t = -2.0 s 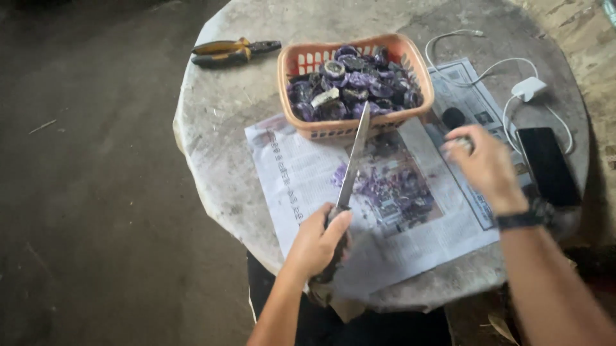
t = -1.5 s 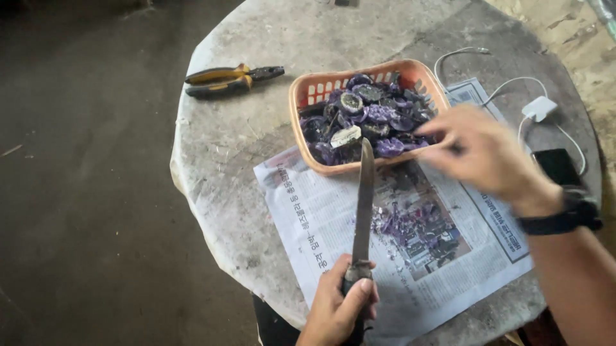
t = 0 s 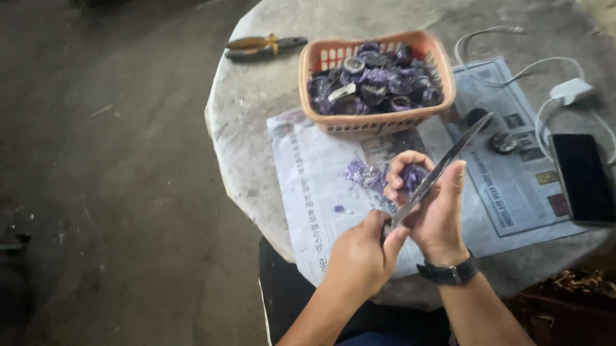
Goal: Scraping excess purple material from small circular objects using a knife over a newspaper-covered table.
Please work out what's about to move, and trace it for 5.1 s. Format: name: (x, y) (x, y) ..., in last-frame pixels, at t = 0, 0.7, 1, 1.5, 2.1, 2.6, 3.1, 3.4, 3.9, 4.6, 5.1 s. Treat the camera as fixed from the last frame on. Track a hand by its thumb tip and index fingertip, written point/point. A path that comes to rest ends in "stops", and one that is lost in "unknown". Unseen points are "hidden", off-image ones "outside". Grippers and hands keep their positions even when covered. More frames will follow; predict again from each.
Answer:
long knife with dark handle: (430, 180) (400, 172) (409, 169) (427, 161) (401, 169) (410, 159) (420, 166) (428, 166) (432, 170) (421, 164) (460, 180)
dark disc with purple coating: (413, 178) (411, 181) (421, 173) (425, 177) (421, 160) (418, 166) (409, 169) (416, 172) (417, 172) (427, 174) (425, 177)
left hand: (403, 232)/(388, 223) (392, 200)/(369, 205) (403, 203)/(381, 209) (402, 203)/(379, 205) (391, 200)/(377, 204) (394, 211)/(380, 211) (398, 215)/(387, 210) (401, 215)/(388, 213) (407, 217)/(388, 213) (397, 213)/(383, 203) (415, 230)/(396, 219)
right hand: (463, 165)/(403, 165) (439, 149)/(397, 159) (452, 147)/(407, 147) (445, 143)/(416, 158) (437, 148)/(400, 139) (443, 139)/(395, 143) (432, 153)/(388, 146) (444, 158)/(404, 164) (461, 148)/(402, 159) (467, 146)/(409, 157) (466, 155)/(409, 163)

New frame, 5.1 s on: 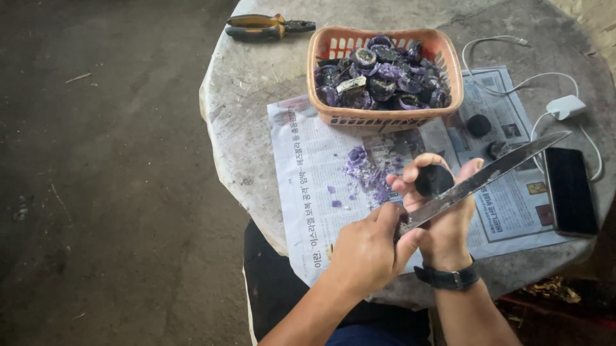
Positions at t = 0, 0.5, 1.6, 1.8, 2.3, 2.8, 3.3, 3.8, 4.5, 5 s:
long knife with dark handle: (467, 187) (450, 185) (412, 167) (438, 172) (438, 165) (426, 166) (390, 159) (401, 161) (434, 166) (439, 170)
dark disc with purple coating: (434, 181) (431, 180) (419, 172) (425, 169) (427, 167) (422, 174) (417, 175) (407, 168) (419, 166) (419, 171)
left hand: (418, 234)/(397, 221) (415, 226)/(393, 215) (392, 215)/(377, 207) (409, 224)/(388, 225) (409, 216)/(385, 211) (399, 209)/(374, 208) (375, 204)/(349, 207) (382, 206)/(362, 207) (407, 220)/(385, 214) (412, 218)/(392, 213)
right hand: (479, 163)/(419, 166) (468, 160)/(417, 162) (441, 163)/(414, 147) (443, 155)/(420, 153) (468, 155)/(424, 151) (457, 151)/(411, 159) (436, 156)/(397, 154) (426, 164)/(397, 150) (447, 151)/(403, 145) (470, 150)/(408, 146)

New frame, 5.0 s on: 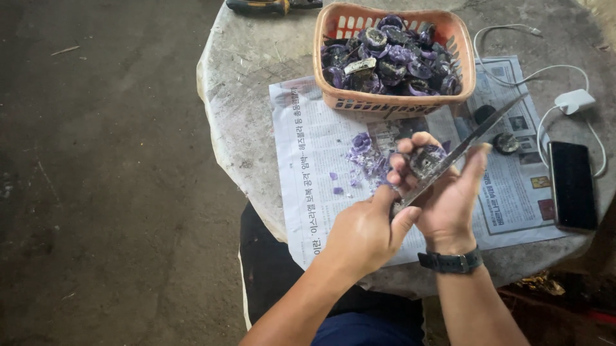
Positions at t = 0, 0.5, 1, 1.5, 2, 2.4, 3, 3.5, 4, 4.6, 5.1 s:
long knife with dark handle: (448, 161) (441, 158) (422, 168) (398, 163) (416, 151) (382, 132) (381, 137) (363, 132) (360, 130) (423, 159) (425, 163)
dark disc with purple coating: (427, 161) (430, 166) (423, 176) (414, 166) (408, 170) (412, 169) (507, 117) stops
dark disc with thick purple rim: hidden hidden hidden hidden hidden hidden hidden hidden (424, 46) (409, 158) (409, 166)
left hand: (417, 211)/(394, 204) (406, 204)/(382, 202) (395, 198)/(373, 201) (392, 188)/(373, 193) (395, 195)/(374, 192) (371, 185)/(353, 185) (364, 192)/(355, 186) (353, 180)/(347, 174) (351, 184)/(345, 179) (386, 216)/(371, 195) (399, 213)/(377, 197)
right hand: (482, 141)/(415, 134) (468, 151)/(423, 155) (459, 152)/(410, 164) (430, 151)/(401, 144) (428, 150)/(398, 148) (398, 170)/(396, 153) (494, 122)/(514, 101) (432, 100)/(425, 90) (437, 51)/(432, 33) (428, 164)/(409, 143) (426, 157)/(409, 148)

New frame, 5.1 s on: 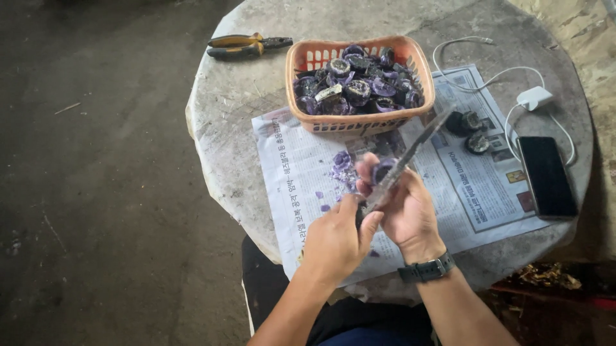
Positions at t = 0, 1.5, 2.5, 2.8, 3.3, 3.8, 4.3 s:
long knife with dark handle: (397, 168) (378, 149) (415, 153) (396, 154) (414, 157) (409, 153) (388, 161)
dark disc with thick purple rim: (384, 173) (397, 164) (399, 164) (396, 166) (399, 161) stops
left hand: (379, 217)/(360, 205) (365, 192)/(353, 193) (388, 200)/(370, 201) (376, 196)/(355, 197) (391, 200)/(369, 202) (386, 194)/(363, 197) (381, 199)/(365, 199)
right hand: (397, 163)/(382, 157) (405, 158)/(396, 147) (435, 144)/(395, 149) (424, 141)/(383, 146) (441, 142)/(395, 143) (439, 141)/(398, 149) (419, 146)/(393, 138)

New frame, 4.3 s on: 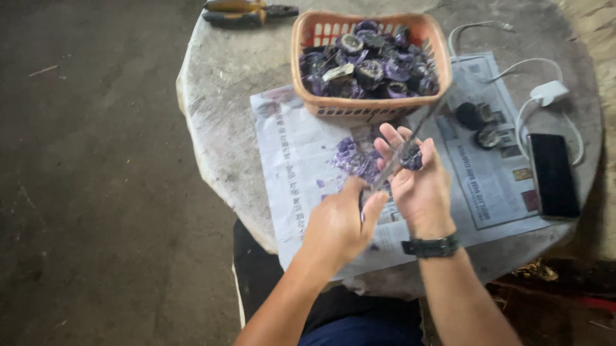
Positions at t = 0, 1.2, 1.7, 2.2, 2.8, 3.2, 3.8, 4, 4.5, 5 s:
long knife with dark handle: (397, 157) (419, 143) (436, 156) (431, 144) (393, 161) (413, 149) (415, 151) (411, 151) (379, 120) (361, 118)
dark disc with thick purple rim: (410, 157) (406, 148) (412, 157) (410, 156) (403, 160) (401, 162) (407, 160) (400, 165) (391, 148) (388, 155)
left hand: (387, 198)/(368, 196) (391, 199)/(365, 190) (405, 208)/(378, 200) (397, 196)/(372, 193) (385, 194)/(364, 194) (387, 193)/(364, 191) (395, 199)/(373, 198) (392, 196)/(373, 193) (361, 179)/(348, 174) (348, 174)/(340, 169)
right hand: (429, 141)/(401, 131) (417, 144)/(401, 135) (477, 146)/(408, 131) (457, 144)/(406, 141) (440, 139)/(391, 134) (428, 147)/(391, 138) (415, 143)/(404, 142) (406, 148)/(392, 142) (377, 136)/(380, 152) (379, 142)/(377, 141)

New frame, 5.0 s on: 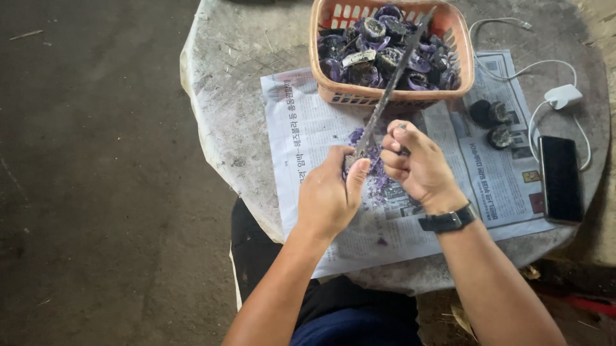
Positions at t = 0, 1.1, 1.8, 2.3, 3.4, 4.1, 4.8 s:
long knife with dark handle: (382, 103) (393, 102) (392, 101) (391, 108) (359, 125) (463, 153) (448, 138)
dark disc with thick purple rim: (402, 144) (407, 138) (386, 145) (483, 114) (494, 95) stops
whitish crusted disc: (359, 59) (359, 59) (359, 59) (359, 59) (450, 104) (432, 156) (432, 164)
left hand: (365, 161)/(353, 156) (374, 166)/(358, 157) (373, 165)/(360, 157) (372, 166)/(363, 156) (360, 162)/(350, 152) (423, 203)/(395, 193) (414, 187)/(386, 178)
right hand: (394, 131)/(391, 129) (387, 140)/(394, 135) (375, 154)/(385, 137) (475, 121)/(473, 115) (451, 99)/(428, 84) (462, 141)/(424, 138) (462, 142)/(419, 140)

